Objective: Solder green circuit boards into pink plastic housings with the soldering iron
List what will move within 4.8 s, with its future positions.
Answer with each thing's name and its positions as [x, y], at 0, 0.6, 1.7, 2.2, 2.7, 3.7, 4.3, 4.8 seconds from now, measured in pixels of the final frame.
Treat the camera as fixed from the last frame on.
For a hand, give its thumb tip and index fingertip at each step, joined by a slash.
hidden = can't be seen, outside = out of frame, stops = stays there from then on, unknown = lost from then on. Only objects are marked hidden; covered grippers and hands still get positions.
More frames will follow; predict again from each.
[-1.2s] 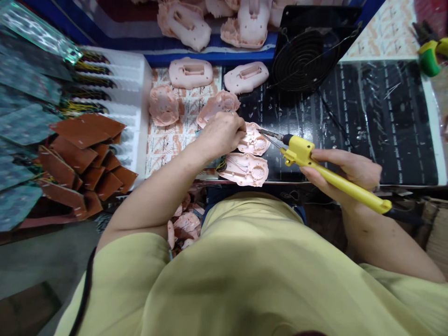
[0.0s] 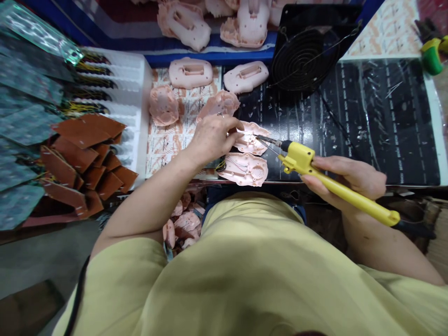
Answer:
yellow soldering iron: [302, 161] [288, 162] hidden [244, 84] [248, 83] [316, 109] [373, 144] [370, 145]
green circuit board with wires: hidden hidden hidden hidden [144, 114] [254, 135] [300, 136] [302, 130]
left hand: [239, 133]/[242, 133] [241, 140]/[241, 142] [148, 114]/[142, 113] [44, 84]/[36, 86] [99, 79]/[129, 107] [255, 136]/[260, 123] [295, 126]/[320, 109] [308, 192]/[301, 194]
right hand: [299, 175]/[311, 165] [287, 179]/[294, 174] unknown

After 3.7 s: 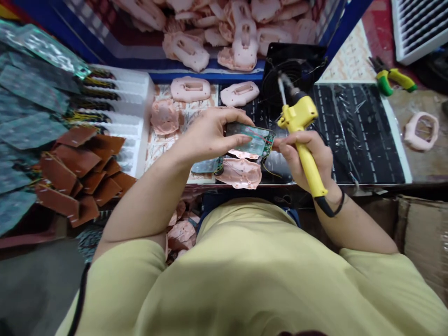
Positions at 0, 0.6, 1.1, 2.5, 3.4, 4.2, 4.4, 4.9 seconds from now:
yellow soldering iron: [300, 119] [347, 148] [345, 149] [349, 176] [337, 180] [372, 170] [376, 166] [370, 167]
green circuit board with wires: [250, 140] [289, 144] [290, 138] [292, 139] [294, 142] [293, 144] [290, 141] [292, 150]
left hand: [251, 141]/[255, 131] [284, 135]/[304, 121] [299, 193]/[293, 195] [283, 150]/[282, 154] [283, 148]/[282, 153] [284, 149]/[284, 153] [286, 139]/[281, 140] [298, 142]/[295, 143]
right hand: [279, 149]/[282, 144] [315, 167]/[322, 161] [317, 167]/[323, 163] [342, 190]/[364, 172] [330, 196]/[343, 195] [361, 191]/[398, 161] [367, 188]/[388, 160] [365, 176]/[387, 160]

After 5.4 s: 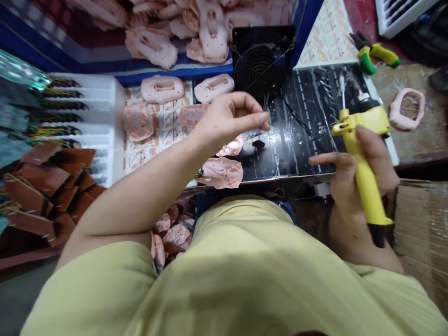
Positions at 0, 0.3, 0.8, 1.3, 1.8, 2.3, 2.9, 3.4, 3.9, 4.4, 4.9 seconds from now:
yellow soldering iron: [360, 129] [311, 90] [264, 91] [297, 99] [256, 110] [227, 95] [250, 94] [256, 122] [256, 118] [259, 120] [253, 128]
pink plastic housing: [193, 115] [193, 115] [201, 117] [208, 119] [216, 122] [223, 118] [227, 123] stops
green circuit board with wires: [263, 156] [250, 171] [170, 176] [176, 153] [178, 145] [184, 142] [190, 139] hidden hidden hidden hidden
left hand: [265, 112]/[266, 118] [276, 152]/[258, 156] [203, 123]/[195, 130] [197, 123]/[202, 123] [195, 121]/[201, 118] [206, 122]/[214, 118] [209, 116]/[217, 114] [210, 116]/[217, 117] [211, 117]/[217, 118] [210, 116]/[217, 116] [211, 122]/[216, 124]
right hand: [334, 156]/[356, 130] [271, 149]/[285, 122] [241, 146]/[242, 130] [274, 145]/[276, 113] [247, 145]/[240, 136] [227, 125]/[222, 122] [248, 131]/[252, 81] [257, 133]/[262, 122] [259, 133]/[263, 125] [260, 136]/[264, 107] [254, 142]/[258, 131]

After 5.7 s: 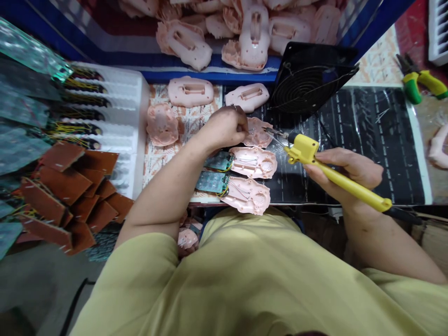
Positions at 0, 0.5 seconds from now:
yellow soldering iron: [306, 152] [341, 161]
left hand: [240, 134]/[244, 134] [235, 135]/[246, 119]
right hand: [301, 168]/[314, 160] [333, 183]/[356, 155]

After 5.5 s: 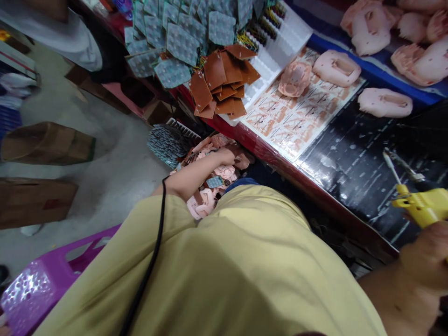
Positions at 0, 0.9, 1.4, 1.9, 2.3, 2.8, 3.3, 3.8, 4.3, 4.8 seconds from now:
yellow soldering iron: hidden outside [416, 171] [395, 162] [401, 163] [369, 162] [383, 178] [382, 177] [380, 178] [412, 179]
pink plastic housing: [295, 77] [293, 89] [346, 153] [348, 154] [343, 154] [328, 157] [340, 168] stops
pink plastic housing: [385, 103] [385, 103] [401, 97] [350, 93] [367, 127] [344, 139] stops
pink plastic housing: [337, 68] [337, 68] [337, 68] [337, 68] [337, 68] [335, 56] [334, 77] [373, 70] [351, 105] [358, 107]
left hand: [237, 162]/[241, 156] [307, 108]/[308, 95] [387, 118]/[402, 101] [374, 80]/[369, 69] [364, 134]/[390, 113] [349, 89]/[362, 70] [344, 90]/[347, 80] [369, 53]/[395, 34] [346, 118]/[356, 112] [321, 7]/[314, 19]

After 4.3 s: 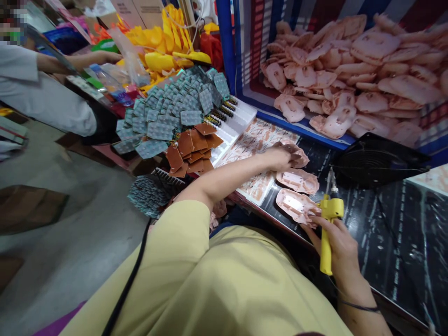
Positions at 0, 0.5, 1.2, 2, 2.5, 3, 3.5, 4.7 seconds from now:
yellow soldering iron: [330, 213] [347, 213] [342, 211] [342, 210] [349, 210] [371, 225] [333, 213] [424, 247]
green circuit board with wires: hidden hidden [219, 78] [218, 77] [260, 120] [277, 178] hidden hidden
left hand: [294, 164]/[302, 159] [255, 105]/[254, 109] [240, 97]/[231, 92] [247, 88]/[238, 92] [273, 98]/[268, 102] [312, 176]/[302, 177] [308, 196]/[302, 195] [291, 200]/[289, 202]
right hand: [307, 224]/[310, 217] [316, 222]/[323, 216] [317, 216]/[321, 213] [319, 216]/[322, 212] [320, 217]/[325, 212] [332, 230]/[337, 227] [305, 227]/[312, 218] [378, 276]/[405, 249]

